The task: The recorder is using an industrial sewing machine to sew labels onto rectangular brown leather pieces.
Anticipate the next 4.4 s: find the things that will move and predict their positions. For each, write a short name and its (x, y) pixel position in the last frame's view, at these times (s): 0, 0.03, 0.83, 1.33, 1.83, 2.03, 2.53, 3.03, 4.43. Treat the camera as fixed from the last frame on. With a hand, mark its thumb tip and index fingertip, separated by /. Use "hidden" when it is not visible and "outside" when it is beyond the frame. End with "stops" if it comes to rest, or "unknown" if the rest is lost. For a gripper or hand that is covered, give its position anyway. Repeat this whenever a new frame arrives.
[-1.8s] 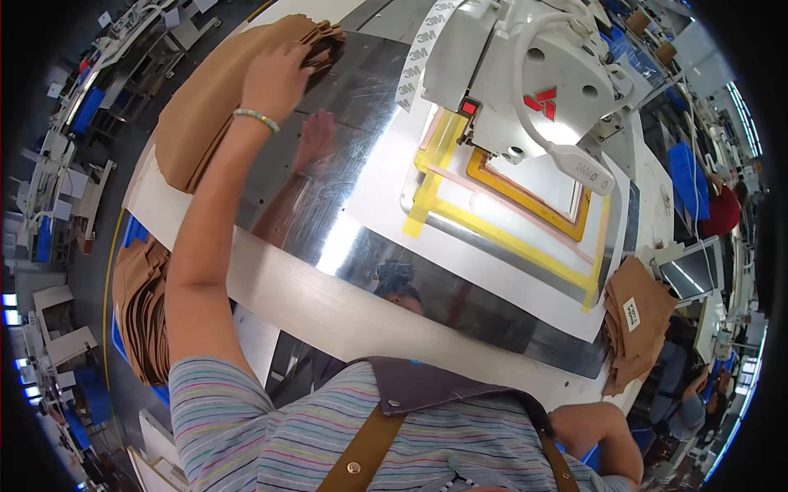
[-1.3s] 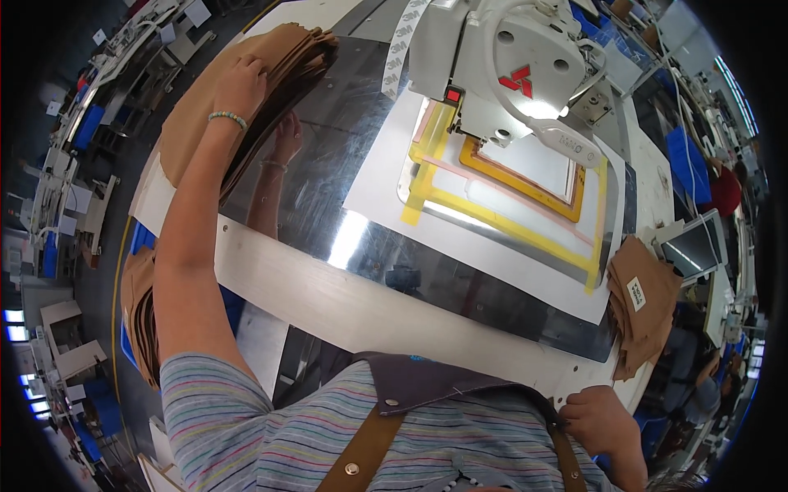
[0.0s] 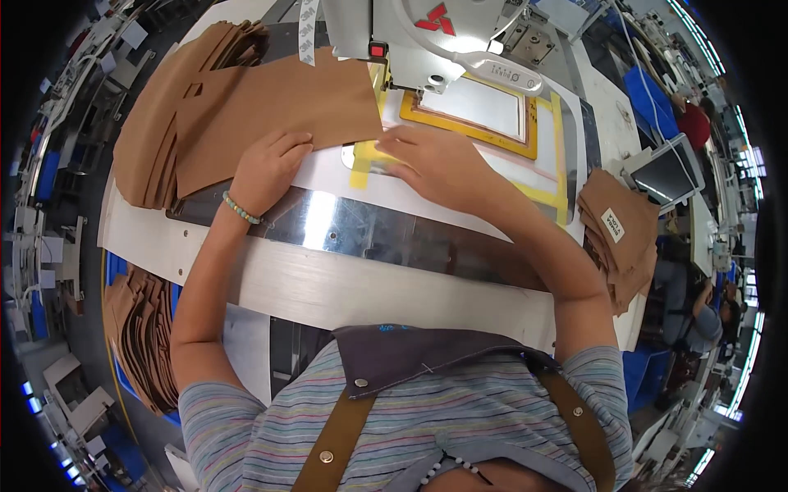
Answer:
large brown leather panel: (277, 113) (276, 115) (321, 96) (460, 107) (491, 114) (556, 141) stops
left hand: (295, 153)/(302, 144) (294, 157)/(301, 148) (226, 145)/(238, 129) (357, 119)/(373, 109) (359, 139)/(367, 109) (359, 141)/(370, 114) (365, 144)/(375, 117) (360, 144)/(362, 116) (345, 136)/(352, 110)
right hand: (396, 178)/(389, 160) (387, 168)/(382, 152) (416, 143)/(413, 140) (551, 179)/(549, 176) (539, 195)/(549, 170) (540, 193)/(548, 172) (544, 194)/(550, 170) (545, 195)/(552, 173) (647, 454)/(647, 446)

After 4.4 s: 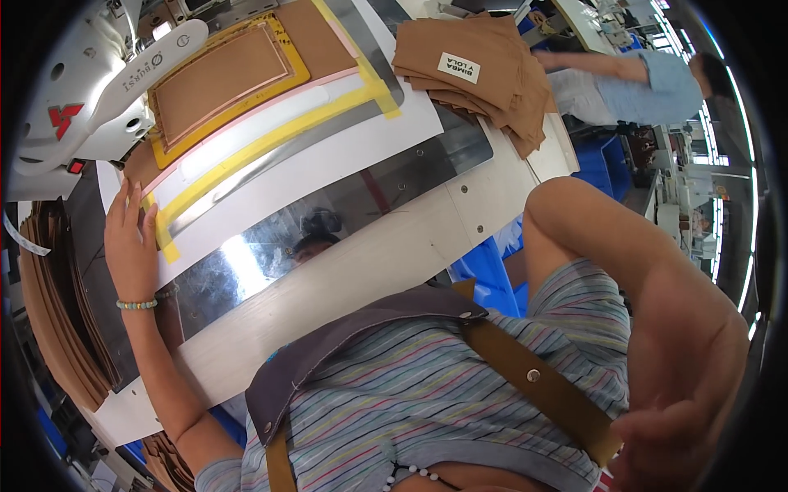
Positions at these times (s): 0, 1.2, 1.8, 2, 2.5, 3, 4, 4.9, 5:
brown leather piece with white label: (462, 57) (215, 85) (246, 61) (230, 69) (235, 66) (235, 65) (233, 63) (233, 70) (229, 74)
left hand: (147, 210)/(136, 184) (154, 150)/(153, 134) (133, 150)/(138, 128) (126, 152)/(129, 130) (155, 124)/(161, 98) (148, 118)/(152, 99) (152, 121)/(150, 98) (148, 129)/(145, 114) (144, 137)/(141, 123)
right hand: (648, 408)/(640, 411) (210, 75)/(217, 72) (205, 116)/(184, 119) (197, 129)/(172, 143) (202, 121)/(172, 141) (204, 120)/(174, 139) (201, 115)/(177, 138) (191, 100)/(172, 102) (189, 103)/(169, 105)

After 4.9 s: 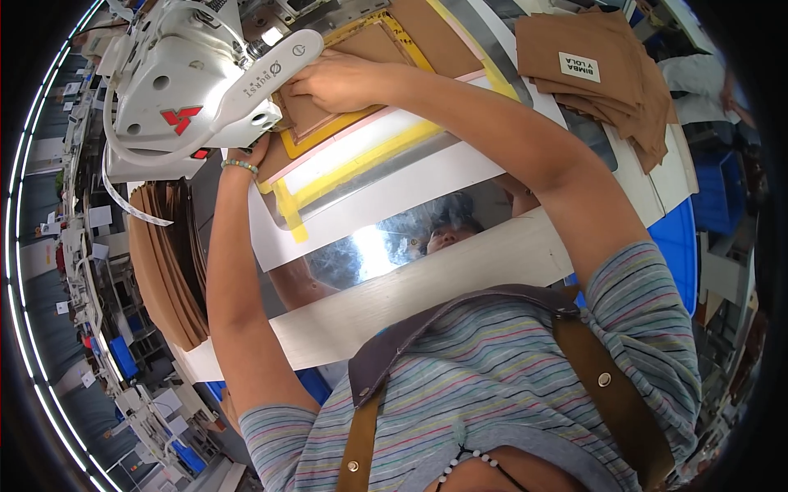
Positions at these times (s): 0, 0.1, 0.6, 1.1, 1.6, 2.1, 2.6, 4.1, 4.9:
brown leather piece with white label: (351, 71) (348, 75) (357, 128) stops
left hand: (269, 118)/(265, 104) (265, 126)/(261, 113) (267, 160)/(263, 141) (293, 177)/(294, 159) (324, 167)/(323, 138) (318, 170)/(315, 142) (308, 172)/(304, 148) (302, 171)/(296, 149) (309, 218)/(309, 182)
right hand: (312, 94)/(291, 96) (310, 98)/(289, 98) (322, 111)/(300, 119) (373, 102)/(349, 102) (430, 95)/(405, 79) (419, 91)/(396, 78) (394, 96)/(386, 89) (366, 118)/(352, 112) (355, 195)/(331, 192)

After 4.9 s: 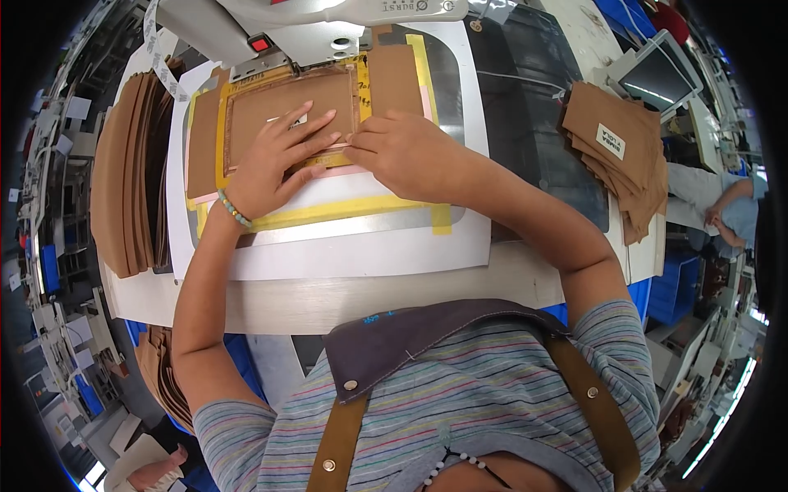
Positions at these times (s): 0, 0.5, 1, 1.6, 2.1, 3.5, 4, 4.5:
large brown leather panel: (394, 86) (394, 86) (394, 86) (394, 86) (394, 86) (414, 57) (96, 255) (163, 356)
brown leather piece with white label: (289, 116) (289, 116) (289, 116) (289, 116) (289, 116) (414, 47) (89, 257) (163, 369)
left hand: (317, 170)/(335, 134) (321, 164)/(337, 130) (321, 133)/(336, 100) (312, 99)/(317, 80) (203, 111)/(194, 92) (290, 73)/(279, 71) (76, 328)/(57, 317) (172, 430)/(173, 445)
right hand: (377, 165)/(353, 153) (401, 118)/(376, 103) (423, 83)/(410, 75) (411, 91)/(401, 85) (400, 97)/(387, 80) (405, 130)/(405, 114) (421, 118)/(414, 100) (419, 113)/(412, 95)

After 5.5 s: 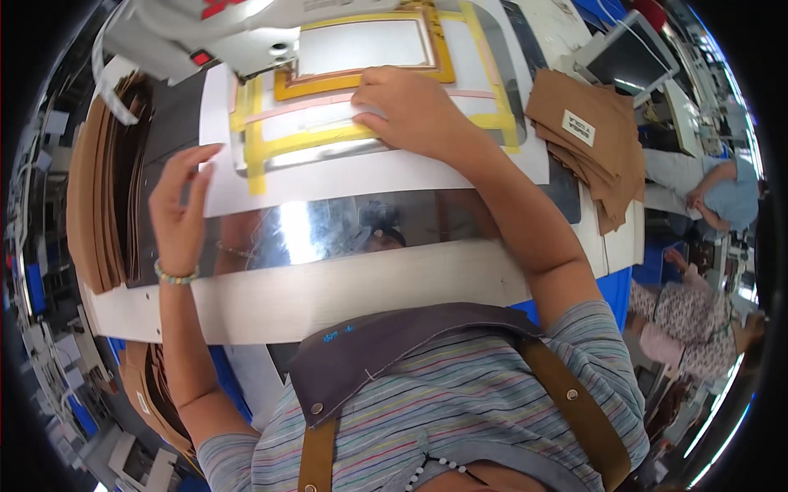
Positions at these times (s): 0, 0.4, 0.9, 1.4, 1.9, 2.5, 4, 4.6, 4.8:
brown leather piece with white label: (584, 118) (584, 118) (581, 117) (631, 128) (622, 130) (622, 118) hidden hidden hidden
white paper strip: hidden hidden hidden hidden hidden hidden (363, 37) (315, 63) (336, 58)
left hand: (193, 177)/(196, 153) (293, 126)/(301, 107) (280, 124)/(295, 107) (286, 122)/(291, 114) (287, 120)/(294, 107) (299, 125)/(299, 108) (281, 122)/(277, 97) (299, 132)/(282, 90) (299, 127)/(285, 87)
right hand: (362, 117)/(364, 105) (352, 116)/(361, 112) (578, 118)/(584, 115) (644, 116)/(644, 98) (623, 106)/(617, 92) (622, 98)/(613, 90) (384, 32)/(382, 35) (325, 73)/(322, 71) (356, 56)/(356, 50)

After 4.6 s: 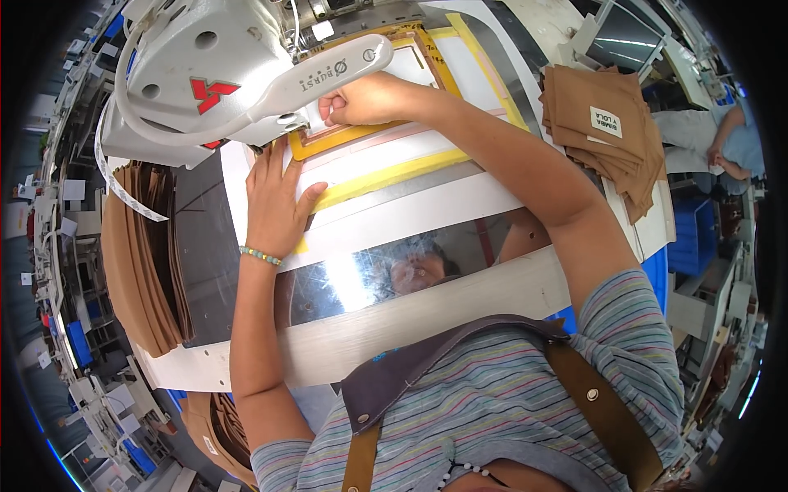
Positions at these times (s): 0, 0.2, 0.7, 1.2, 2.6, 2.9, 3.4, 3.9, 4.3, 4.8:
white paper strip: (323, 113) (342, 105) (379, 87) (373, 89) (361, 97) (328, 113) (378, 93) (373, 90) (373, 91) (342, 106)
right hand: (335, 122)/(332, 120) (361, 99)/(359, 93) (429, 91)/(432, 90) (437, 92)/(434, 93) (375, 93)/(363, 82) (346, 123)/(343, 115) (412, 80)/(404, 70) (433, 94)/(429, 83) (443, 91)/(436, 93) (340, 87)/(346, 94)

